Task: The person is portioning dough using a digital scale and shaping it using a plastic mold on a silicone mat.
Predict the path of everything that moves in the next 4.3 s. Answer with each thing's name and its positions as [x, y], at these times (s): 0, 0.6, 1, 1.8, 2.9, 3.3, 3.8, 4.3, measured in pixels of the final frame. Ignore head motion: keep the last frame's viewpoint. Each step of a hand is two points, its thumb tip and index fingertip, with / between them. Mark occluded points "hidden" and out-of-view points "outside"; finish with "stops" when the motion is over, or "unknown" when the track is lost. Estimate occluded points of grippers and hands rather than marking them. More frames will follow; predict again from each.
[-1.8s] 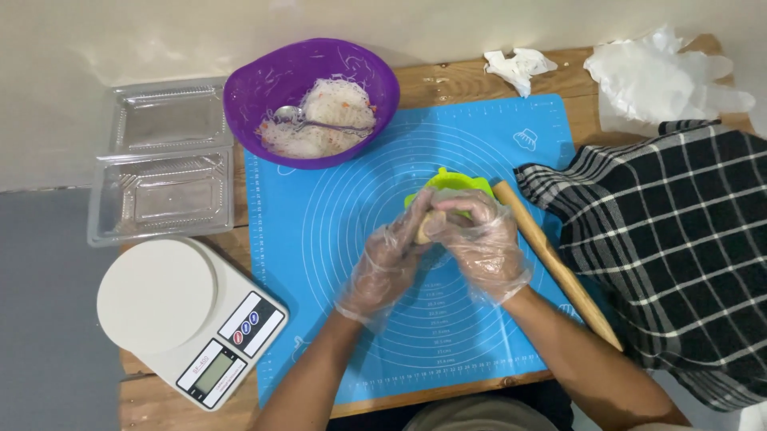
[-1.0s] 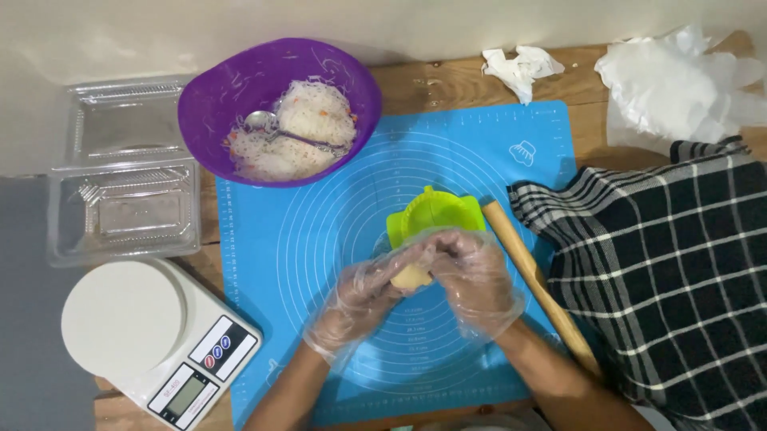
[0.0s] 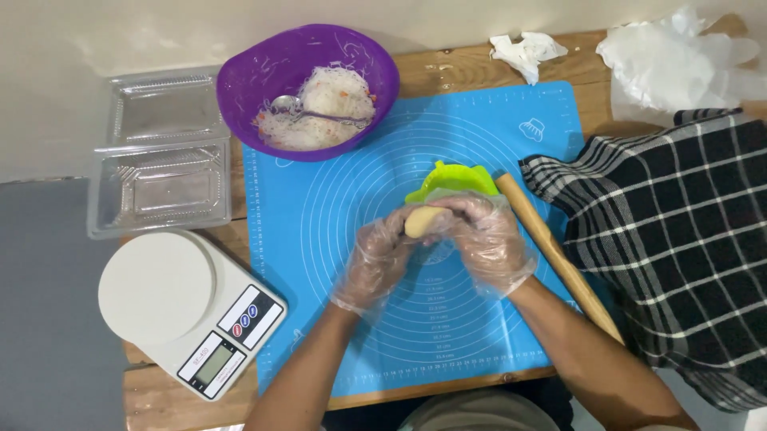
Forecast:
small pale yellow dough ball: [423, 221] [420, 216] [428, 214] [424, 213] [433, 217] [431, 219] [442, 224] [423, 214]
left hand: [438, 233]/[440, 210] [436, 229]/[433, 214] [448, 236]/[429, 183] [430, 226]/[422, 201] [431, 230]/[435, 202] [440, 238]/[437, 193] [439, 244]/[434, 201] [431, 226]/[427, 188]
right hand: [420, 219]/[422, 207] [430, 211]/[431, 201] [424, 214]/[433, 198] [442, 213]/[436, 205] [442, 210]/[444, 192] [429, 231]/[439, 199] [436, 216]/[438, 203] [425, 227]/[430, 199]

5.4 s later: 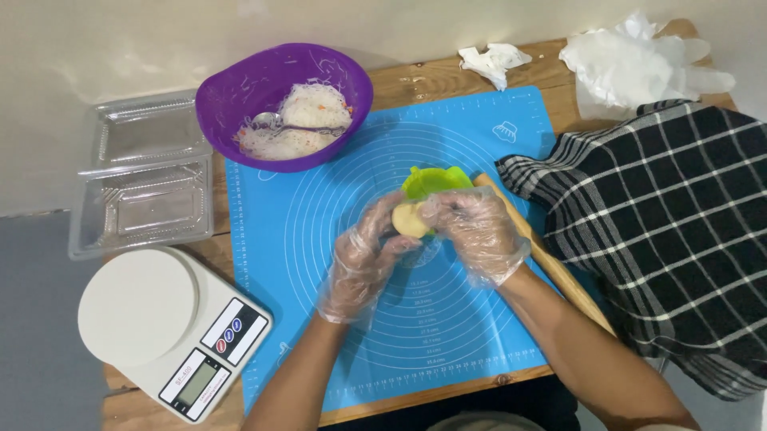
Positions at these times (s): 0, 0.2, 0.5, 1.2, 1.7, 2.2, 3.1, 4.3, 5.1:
left hand: [419, 241]/[399, 189] [426, 248]/[411, 191] [420, 232]/[401, 187] [405, 225]/[394, 193] [416, 227]/[408, 205] [416, 233]/[401, 201] [434, 237]/[416, 200] [422, 236]/[412, 194] [414, 231]/[402, 191]
right hand: [415, 215]/[418, 206] [405, 215]/[417, 192] [406, 204]/[402, 192] [418, 214]/[412, 194] [419, 219]/[413, 205] [418, 207]/[416, 198] [423, 212]/[417, 203] [418, 205]/[440, 210] [393, 228]/[402, 193]

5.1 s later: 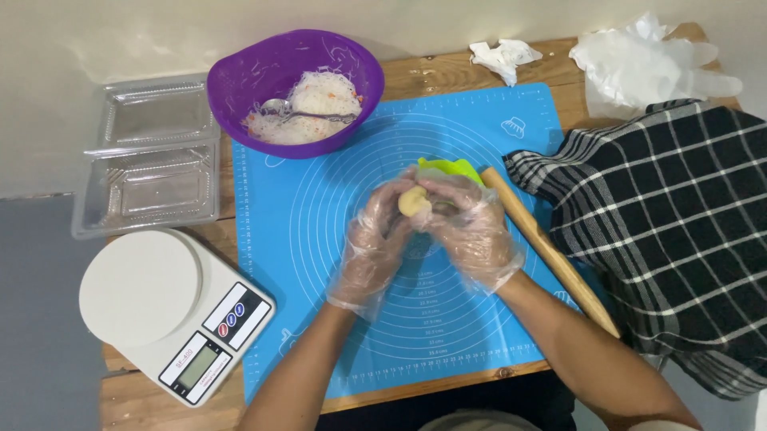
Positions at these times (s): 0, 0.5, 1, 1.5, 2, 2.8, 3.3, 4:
small pale yellow dough ball: [413, 201] [419, 207] [418, 207] [412, 208] [424, 219] [409, 206] stops
left hand: [426, 218]/[416, 178] [428, 224]/[421, 189] [425, 222]/[424, 185] [417, 212]/[419, 183] [454, 233]/[445, 191] [401, 201]/[416, 180] [410, 208]/[415, 186] [402, 199]/[413, 180]
right hand: [404, 216]/[416, 181] [427, 207]/[441, 192] [437, 217]/[475, 213] [403, 223]/[413, 187] [419, 203]/[435, 196] [422, 211]/[415, 181] [415, 213]/[429, 213] [417, 197]/[428, 185]

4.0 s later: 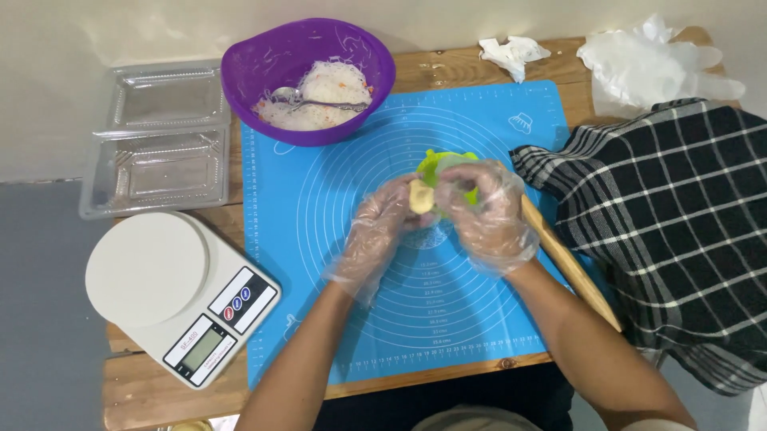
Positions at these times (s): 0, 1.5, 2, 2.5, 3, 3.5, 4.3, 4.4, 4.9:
small pale yellow dough ball: [421, 196] [425, 204] [434, 205] [422, 192] [427, 205] [415, 196] [415, 199] [421, 203] [415, 188]
left hand: [416, 186]/[426, 168] [437, 186]/[445, 183] [433, 192]/[443, 175] [415, 184]/[430, 190] [440, 197]/[448, 186] [423, 174]/[420, 175] [445, 201]/[443, 178] [441, 197]/[444, 173] [433, 204]/[414, 166]
right hand: [432, 184]/[442, 172] [424, 199]/[431, 187] [433, 176]/[432, 187] [422, 203]/[427, 180] [426, 192]/[428, 192] [423, 201]/[430, 168] [431, 190]/[441, 177] [428, 200]/[434, 188] [415, 199]/[429, 180]

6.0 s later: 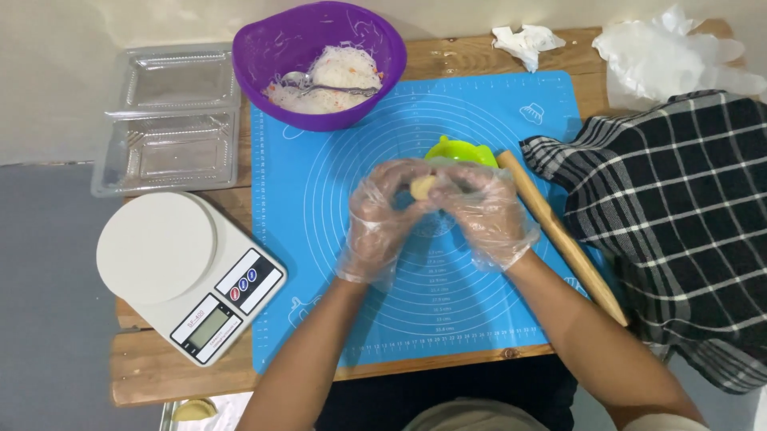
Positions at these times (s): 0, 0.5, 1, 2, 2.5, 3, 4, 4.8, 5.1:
small pale yellow dough ball: [423, 187] [429, 184] [424, 217] [413, 252] [413, 250] [413, 255] [418, 260] [440, 185] [431, 180]
purple bowl with noodle filling and spoon: [320, 66] [320, 66] [320, 66] hidden hidden outside [337, 63] [341, 49] [341, 49]
left hand: [447, 202]/[427, 169] [456, 205]/[437, 162] [345, 139]/[329, 113] unknown
right hand: [414, 179]/[417, 172] [446, 178]/[462, 160] [413, 196]/[414, 189] [394, 240]/[391, 230] [394, 237]/[393, 227] [397, 244]/[395, 229] [405, 248]/[399, 237] [441, 179]/[448, 161] [441, 180]/[441, 161]

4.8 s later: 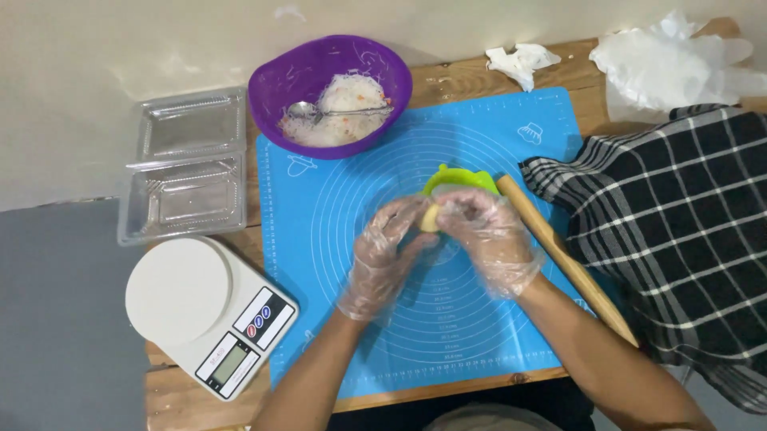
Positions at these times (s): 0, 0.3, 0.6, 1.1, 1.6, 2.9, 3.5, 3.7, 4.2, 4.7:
small pale yellow dough ball: [430, 218] [421, 216] [416, 216] [421, 225] [416, 231] [411, 228] [414, 222] [416, 223] [413, 230] [415, 241]
left hand: [439, 234]/[428, 199] [426, 229]/[419, 191] [422, 229]/[415, 189] [433, 239]/[427, 206] [420, 225]/[428, 200] [438, 237]/[425, 214] [426, 236]/[413, 197] [427, 235]/[419, 193] [434, 246]/[425, 203] [410, 224]/[436, 224]
right hand: [432, 212]/[438, 193] [430, 215]/[430, 196] [413, 233]/[421, 201] [430, 214]/[426, 208] [411, 253]/[412, 212] [416, 223]/[418, 212] [432, 213]/[427, 199] [416, 234]/[421, 205] [419, 227]/[419, 211] [411, 254]/[411, 225]

